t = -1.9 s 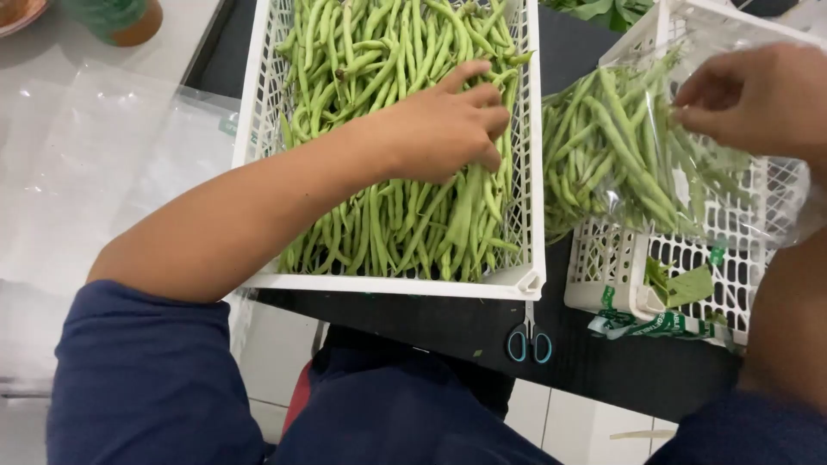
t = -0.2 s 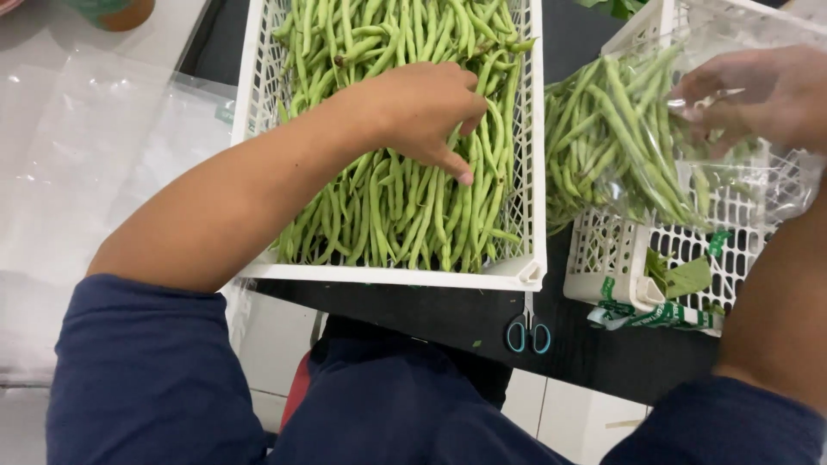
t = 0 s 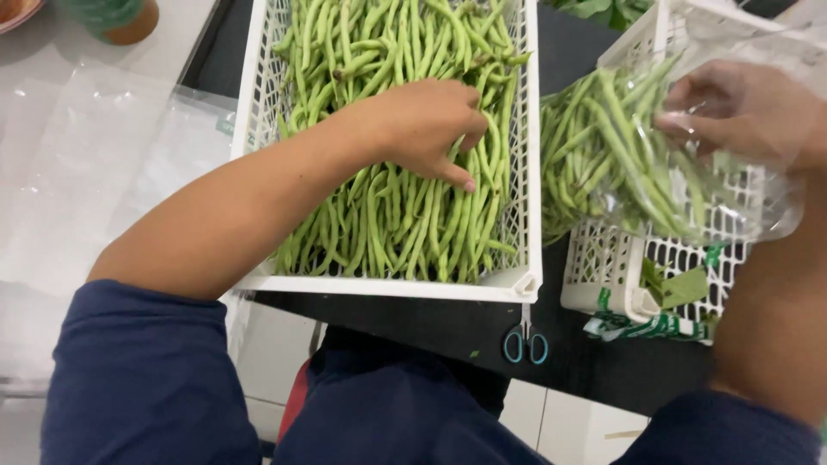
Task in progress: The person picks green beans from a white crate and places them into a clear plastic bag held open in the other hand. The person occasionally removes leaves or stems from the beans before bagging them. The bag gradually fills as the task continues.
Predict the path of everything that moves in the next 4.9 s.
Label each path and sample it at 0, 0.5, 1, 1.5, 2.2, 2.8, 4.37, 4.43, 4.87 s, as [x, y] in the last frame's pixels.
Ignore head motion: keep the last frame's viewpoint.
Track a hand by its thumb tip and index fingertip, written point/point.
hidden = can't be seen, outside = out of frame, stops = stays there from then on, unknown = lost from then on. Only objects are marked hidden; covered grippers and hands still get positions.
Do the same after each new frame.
small bunch of green beans: hidden hidden hidden [691, 117] [681, 104] [693, 107] [747, 71] [741, 94] [600, 136]
left hand: [473, 193]/[457, 152] [479, 187]/[458, 153] [477, 187]/[456, 155] [473, 167]/[446, 155] [480, 157]/[455, 149] [481, 149]/[457, 145] [567, 127]/[613, 59] [571, 147]/[629, 84] [571, 203]/[576, 187]
right hand: [664, 123]/[672, 113] [626, 109]/[668, 77] [631, 107]/[665, 88] [668, 114]/[680, 125] [670, 107]/[668, 130] [677, 122]/[671, 113] [779, 99]/[760, 101] [758, 109]/[754, 83] [617, 164]/[607, 126]

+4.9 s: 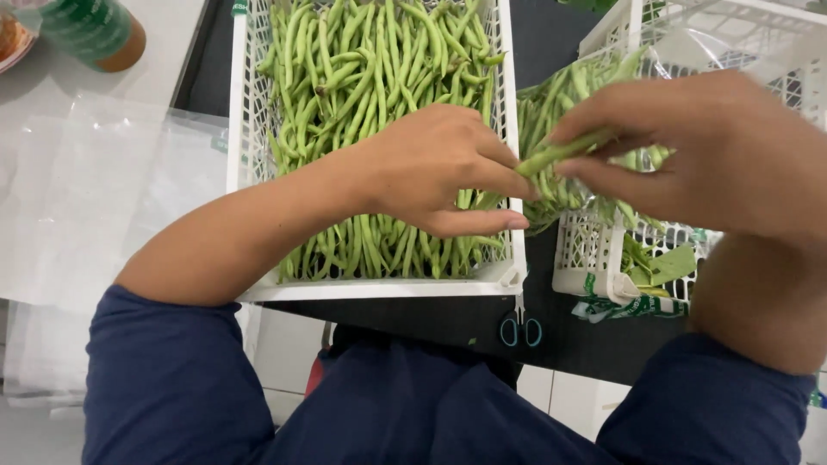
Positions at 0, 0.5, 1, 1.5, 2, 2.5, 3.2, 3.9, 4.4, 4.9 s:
white plastic crate with leaf scraps: [704, 158] [704, 158] [704, 158] [704, 158] [722, 214] [720, 226] [705, 194] stops
small bunch of green beans: hidden hidden hidden hidden hidden hidden hidden hidden [682, 103] [771, 87]
left hand: [523, 224]/[533, 203] [436, 204]/[399, 205] [445, 213]/[400, 201] [465, 214]/[441, 208] [482, 240]/[456, 225] [492, 226]/[469, 212] [483, 193]/[453, 186] [475, 181]/[444, 176] [474, 178]/[445, 173] [476, 171]/[449, 167]
right hand: [568, 181]/[557, 146] [725, 122]/[711, 108] [618, 110]/[642, 84] [739, 260]/[730, 256] [651, 277]/[661, 318] [641, 305]/[646, 343] [642, 112]/[670, 99] [644, 149]/[634, 119] [709, 131]/[706, 112] [810, 79]/[795, 91]

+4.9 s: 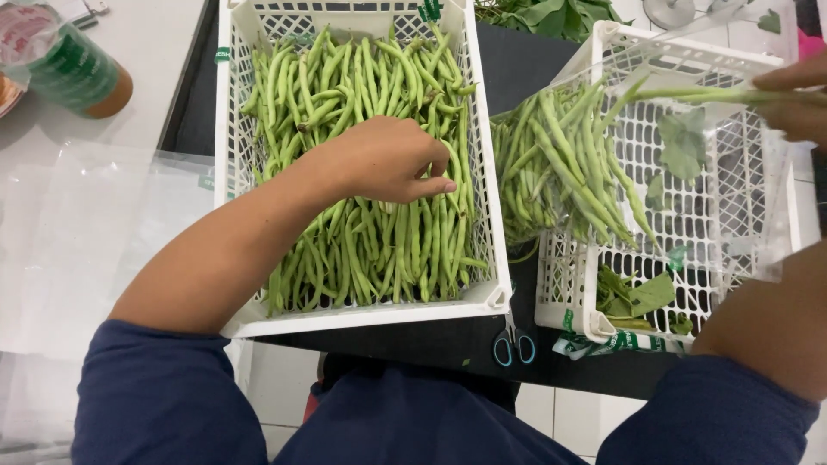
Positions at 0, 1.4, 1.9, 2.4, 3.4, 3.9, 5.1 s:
small bunch of green beans: [724, 96] [698, 119] [737, 92] [758, 77] [503, 175] hidden hidden
left hand: [454, 189]/[429, 186] [450, 188]/[427, 187] [447, 149]/[441, 157] [437, 111]/[441, 81] [495, 198]/[537, 154] [444, 166]/[479, 127] [430, 188]/[407, 187]
right hand: [758, 87]/[746, 98] [736, 124]/[732, 91] unknown

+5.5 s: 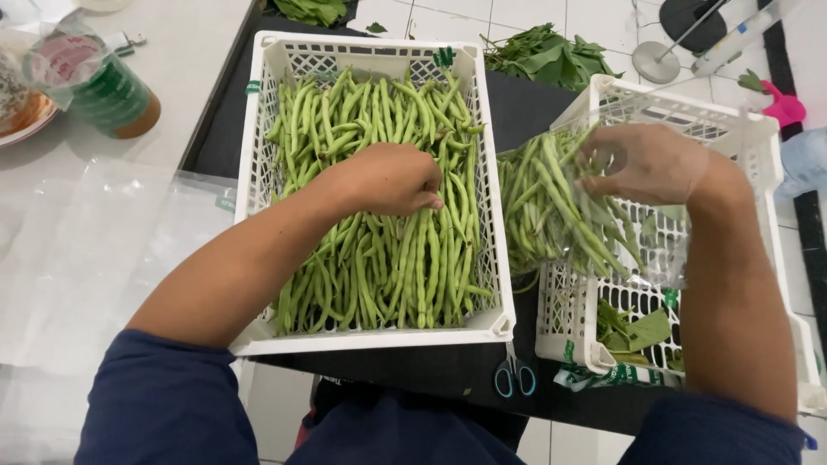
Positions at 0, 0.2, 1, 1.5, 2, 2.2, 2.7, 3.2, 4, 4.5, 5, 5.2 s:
small bunch of green beans: hidden hidden [608, 192] [666, 170] [703, 145] [679, 156] [586, 196] [521, 204] [460, 206] [419, 247] [422, 247] [430, 247]
left hand: [442, 205]/[414, 211] [443, 196]/[416, 213] [463, 203]/[421, 209] [461, 196]/[425, 203] [462, 196]/[436, 202] [462, 183]/[452, 188] [520, 235]/[541, 172] [510, 224]/[516, 231] [454, 226]/[447, 227] [424, 251]/[416, 252] [428, 248]/[434, 248] [433, 248]/[445, 245]
right hand: [578, 183]/[578, 162] [575, 183]/[573, 171] [613, 184]/[621, 188] [685, 178]/[693, 164] [741, 128]/[752, 114] unknown

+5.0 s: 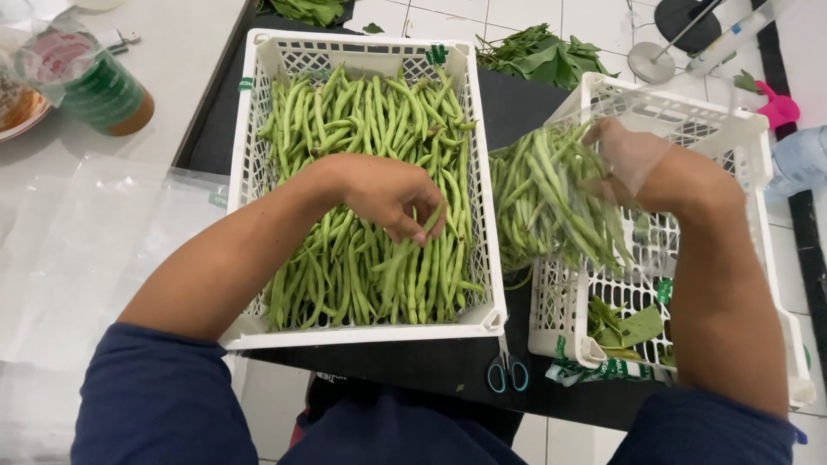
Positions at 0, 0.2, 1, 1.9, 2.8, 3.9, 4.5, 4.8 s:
small bunch of green beans: [416, 240] [424, 240] [444, 233] [435, 245] hidden hidden hidden hidden
small bunch of green beans: hidden [601, 174] [662, 163] [666, 163] [656, 169] hidden [653, 257] [613, 250]
left hand: [422, 241]/[428, 241] [426, 241]/[439, 238] [452, 211]/[465, 210] [447, 208]/[475, 178] [441, 196]/[456, 193] [450, 203]/[485, 197] [444, 212]/[463, 188] [443, 200]/[456, 197]
right hand: [588, 185]/[585, 154] [596, 183]/[597, 132] [665, 150]/[681, 135] [686, 171]/[689, 148] [682, 167]/[681, 150] unknown

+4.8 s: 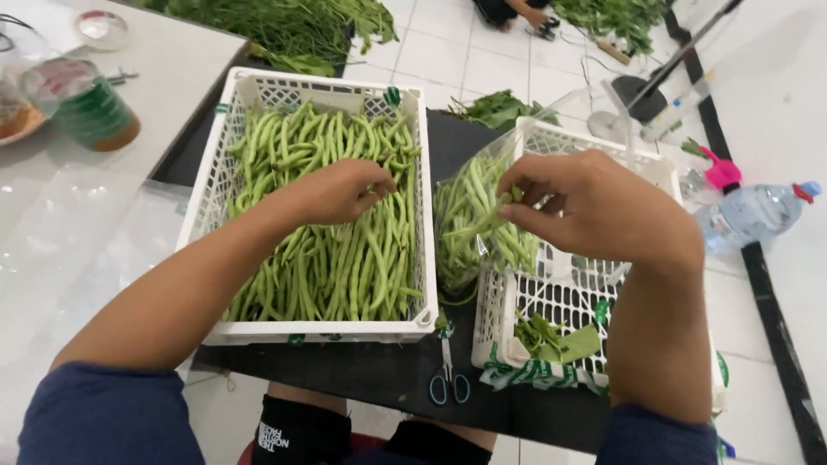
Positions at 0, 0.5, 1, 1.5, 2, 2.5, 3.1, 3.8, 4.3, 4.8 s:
small bunch of green beans: [491, 220] [432, 221] [364, 191] hidden hidden hidden hidden hidden hidden hidden
small bunch of green beans: hidden hidden hidden hidden hidden hidden [503, 189] [566, 180] [555, 82] [427, 178]
left hand: [380, 199]/[393, 199] [418, 257]/[442, 239] [366, 214]/[353, 224] [314, 228]/[317, 183] [336, 245]/[329, 185] [402, 155]/[390, 156] [392, 159]/[390, 152] [387, 151]/[385, 147] [407, 134]/[410, 113] [409, 193]/[450, 185]
right hand: [503, 219]/[501, 209] [451, 234]/[442, 223] [592, 161]/[593, 150] [553, 179]/[516, 167] [492, 207]/[487, 174] [476, 198]/[498, 197] [509, 192]/[498, 172] [586, 166]/[581, 149] [607, 110]/[605, 141] [450, 190]/[446, 171]

